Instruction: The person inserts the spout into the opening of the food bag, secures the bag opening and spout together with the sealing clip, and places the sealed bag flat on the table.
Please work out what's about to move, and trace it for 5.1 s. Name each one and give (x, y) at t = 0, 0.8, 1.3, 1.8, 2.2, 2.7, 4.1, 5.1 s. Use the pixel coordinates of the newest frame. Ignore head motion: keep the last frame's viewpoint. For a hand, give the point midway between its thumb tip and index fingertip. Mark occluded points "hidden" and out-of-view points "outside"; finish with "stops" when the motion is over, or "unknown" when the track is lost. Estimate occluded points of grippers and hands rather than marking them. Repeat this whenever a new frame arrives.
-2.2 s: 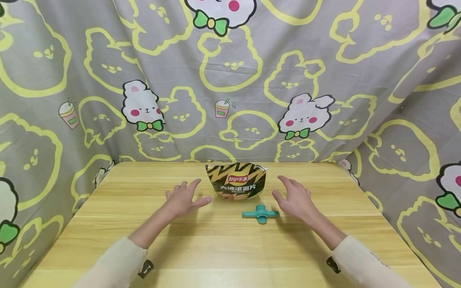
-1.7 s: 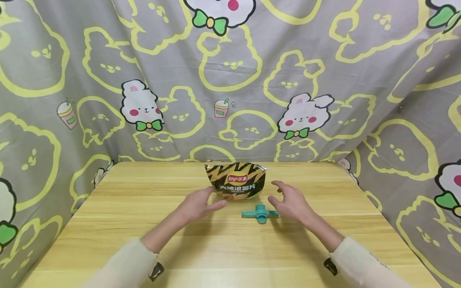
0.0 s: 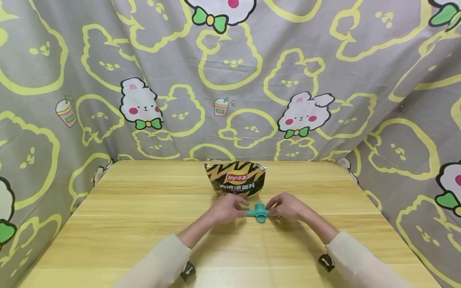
teal spout with cap: (261, 214) (256, 213) (254, 211) (249, 204) (248, 204) (245, 201) (249, 201) (249, 205)
teal sealing clip: (259, 213) (256, 213) (252, 212) (248, 208) (246, 208) (243, 205) (245, 205) (244, 209)
left hand: (249, 212) (247, 215) (243, 211) (240, 208) (236, 209) (232, 208) (236, 206) (232, 210)
right hand: (269, 214) (267, 217) (264, 217) (260, 211) (258, 211) (255, 208) (247, 203) (245, 208)

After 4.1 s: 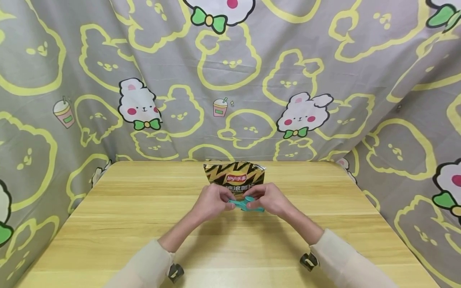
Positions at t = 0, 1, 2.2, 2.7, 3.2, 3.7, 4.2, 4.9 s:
teal sealing clip: (244, 206) (243, 210) (244, 210) (243, 211) (242, 213) stops
left hand: (236, 206) (231, 211) (232, 211) (231, 214) (229, 216) (226, 219) stops

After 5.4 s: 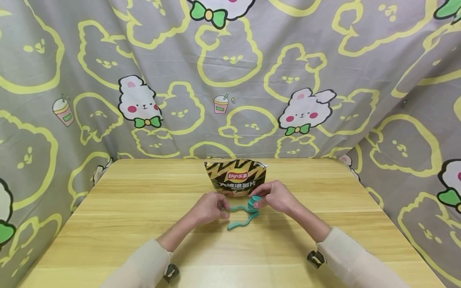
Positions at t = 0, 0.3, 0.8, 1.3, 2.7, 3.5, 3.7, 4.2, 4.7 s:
teal spout with cap: (254, 202) (255, 202) (256, 200) (257, 198) (266, 184) (268, 159) (265, 162) stops
left hand: (229, 216) (229, 213) (231, 201) (235, 166) (243, 164) stops
right hand: (253, 203) (254, 202) (255, 201) (255, 199) (265, 184) (268, 158) (264, 159) (264, 163) (263, 165)

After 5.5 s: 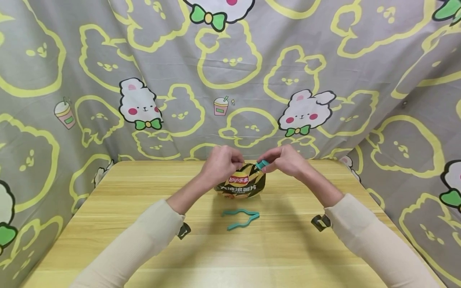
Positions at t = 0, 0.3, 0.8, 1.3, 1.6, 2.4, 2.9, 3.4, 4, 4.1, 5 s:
right hand: (261, 166) (261, 165) (262, 164) (265, 165) (264, 165) (268, 167) (274, 188) (261, 210) (253, 219) stops

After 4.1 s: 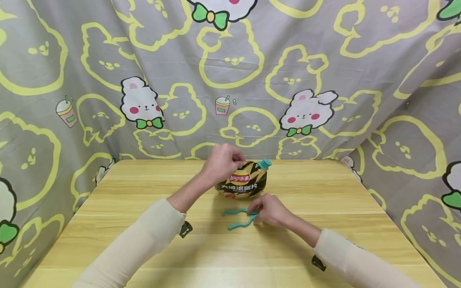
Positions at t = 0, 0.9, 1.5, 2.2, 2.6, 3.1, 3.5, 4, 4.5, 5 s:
teal sealing clip: (243, 218) (241, 217) (248, 209) (267, 192) (278, 184) (285, 177) (280, 174) (268, 171) (260, 166) (257, 164)
right hand: (253, 219) (254, 222) (261, 214) (281, 199) (290, 191) (298, 184) (293, 183) (281, 180) (273, 178) (271, 176)

